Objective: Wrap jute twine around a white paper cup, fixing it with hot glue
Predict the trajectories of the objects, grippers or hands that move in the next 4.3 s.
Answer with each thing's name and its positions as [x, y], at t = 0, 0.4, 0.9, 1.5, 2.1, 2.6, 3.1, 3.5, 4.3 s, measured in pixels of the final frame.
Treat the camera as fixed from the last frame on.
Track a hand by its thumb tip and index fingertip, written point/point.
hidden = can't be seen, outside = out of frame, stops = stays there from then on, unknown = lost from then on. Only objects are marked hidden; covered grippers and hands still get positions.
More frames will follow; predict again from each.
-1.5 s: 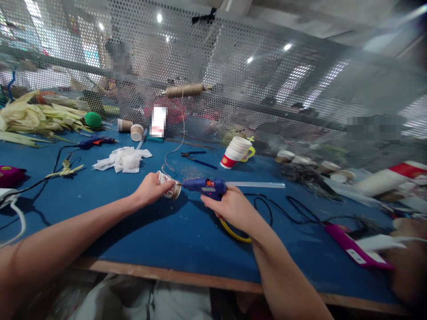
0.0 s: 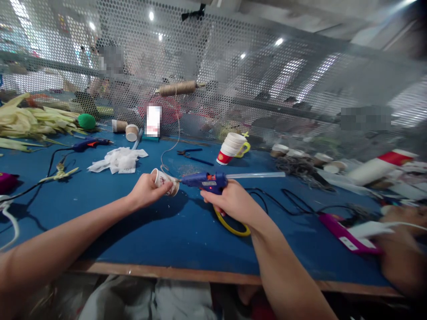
white printed paper cup: [165, 183] [165, 182] [166, 183] [168, 185] [173, 193] stops
blue hot glue gun: [209, 181] [209, 182] [219, 161] [206, 165] [204, 169] stops
jute twine strand: [170, 148] [170, 148] [170, 148] [170, 148] [172, 150] [180, 152] [174, 153] stops
right hand: [201, 192]/[208, 202] [201, 193]/[208, 202] [211, 169]/[215, 172] [202, 165]/[208, 173] [171, 175]/[172, 175] [185, 167]/[188, 169] [187, 167]/[191, 169] [185, 168]/[188, 173] [181, 172]/[184, 177]

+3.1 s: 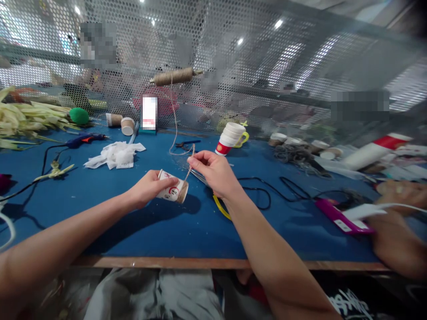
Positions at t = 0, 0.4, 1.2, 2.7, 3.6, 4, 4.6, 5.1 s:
white printed paper cup: [172, 187] [173, 185] [173, 184] [163, 175] [164, 173] [164, 172] [164, 173] [174, 171]
left hand: [181, 181]/[176, 188] [181, 180]/[178, 186] [180, 184]/[177, 188] [166, 165]/[169, 169] [170, 166]/[171, 168] [171, 167]/[172, 168] [168, 164]/[169, 168] [177, 184]/[181, 176]
right hand: [186, 159]/[191, 162] [184, 160]/[188, 165] [181, 165]/[184, 170] [176, 173]/[179, 173] [176, 175]/[180, 175] [176, 174]/[181, 175] [175, 178]/[178, 175] [190, 162]/[188, 166]

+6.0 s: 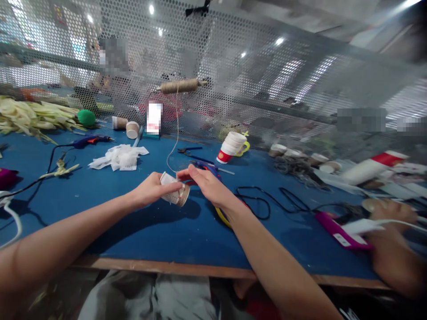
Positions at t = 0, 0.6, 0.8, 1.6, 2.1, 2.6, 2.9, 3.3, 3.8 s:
white printed paper cup: [174, 189] [172, 185] [170, 186] [164, 181] stops
blue hot glue gun: [209, 168] [208, 168] [209, 167] [202, 183] [200, 186] [201, 186] stops
left hand: [183, 185]/[180, 192] [179, 181]/[175, 191] [176, 186]/[172, 193] [170, 174]/[167, 182] stops
right hand: [187, 166]/[177, 177] [211, 176]/[213, 174] [209, 174]/[210, 173] [195, 192]/[201, 200] [194, 194]/[200, 202] [196, 194]/[201, 202] [197, 192]/[201, 199] [198, 192]/[202, 198] [197, 193]/[205, 201]

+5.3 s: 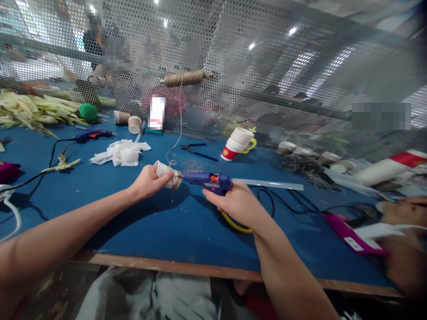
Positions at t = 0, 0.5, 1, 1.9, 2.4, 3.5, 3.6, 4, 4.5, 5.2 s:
blue hot glue gun: [213, 181] [216, 178] [214, 181] [213, 181] [214, 181] [210, 184] [210, 184] [207, 186] [224, 157] [214, 166]
right hand: [205, 190]/[215, 202] [206, 188]/[214, 200] [205, 192]/[212, 203] [204, 192]/[212, 203] [205, 189]/[216, 202] [203, 191]/[214, 203] [203, 191]/[214, 203] [201, 196]/[212, 206] [217, 164]/[219, 168] [183, 159]/[181, 171]

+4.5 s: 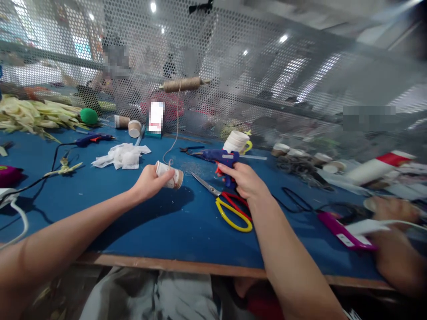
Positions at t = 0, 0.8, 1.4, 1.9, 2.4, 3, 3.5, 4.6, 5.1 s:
white printed paper cup: [169, 175] [172, 182] [176, 187] [177, 188] [177, 187] [177, 186] [178, 186] [173, 178] [178, 186]
blue hot glue gun: [222, 159] [213, 169] stops
jute twine strand: [173, 146] [177, 145] [183, 149] [179, 150] [179, 150] [179, 150] [177, 149] [181, 149] [175, 149]
right hand: [215, 166]/[218, 170] [183, 161]/[181, 173] [193, 164]/[192, 166] [192, 165]/[192, 169] [190, 167]/[191, 172] [187, 171]/[187, 176] [185, 173]/[187, 178] [184, 186]/[182, 169] [183, 176]/[183, 176]

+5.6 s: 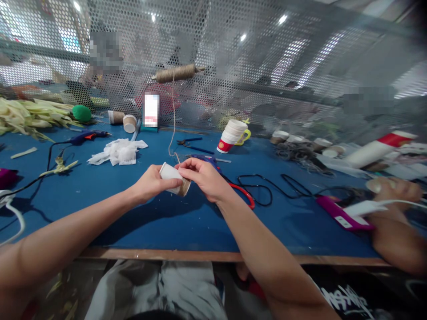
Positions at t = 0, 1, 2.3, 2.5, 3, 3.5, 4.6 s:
white printed paper cup: [175, 179] [172, 181] [167, 177] stops
blue hot glue gun: [209, 160] [209, 160] [208, 149] [213, 158] [205, 172] [204, 175] [200, 180]
left hand: [184, 183]/[178, 180] [178, 167]/[172, 180] [170, 169]/[165, 180] [170, 170]/[166, 180] [169, 169]/[163, 180] stops
right hand: [178, 171]/[180, 171] [174, 177]/[175, 172] [208, 163]/[209, 160] [203, 170]/[205, 171] [197, 183]/[203, 191] [198, 185]/[205, 195] [198, 190]/[207, 198]

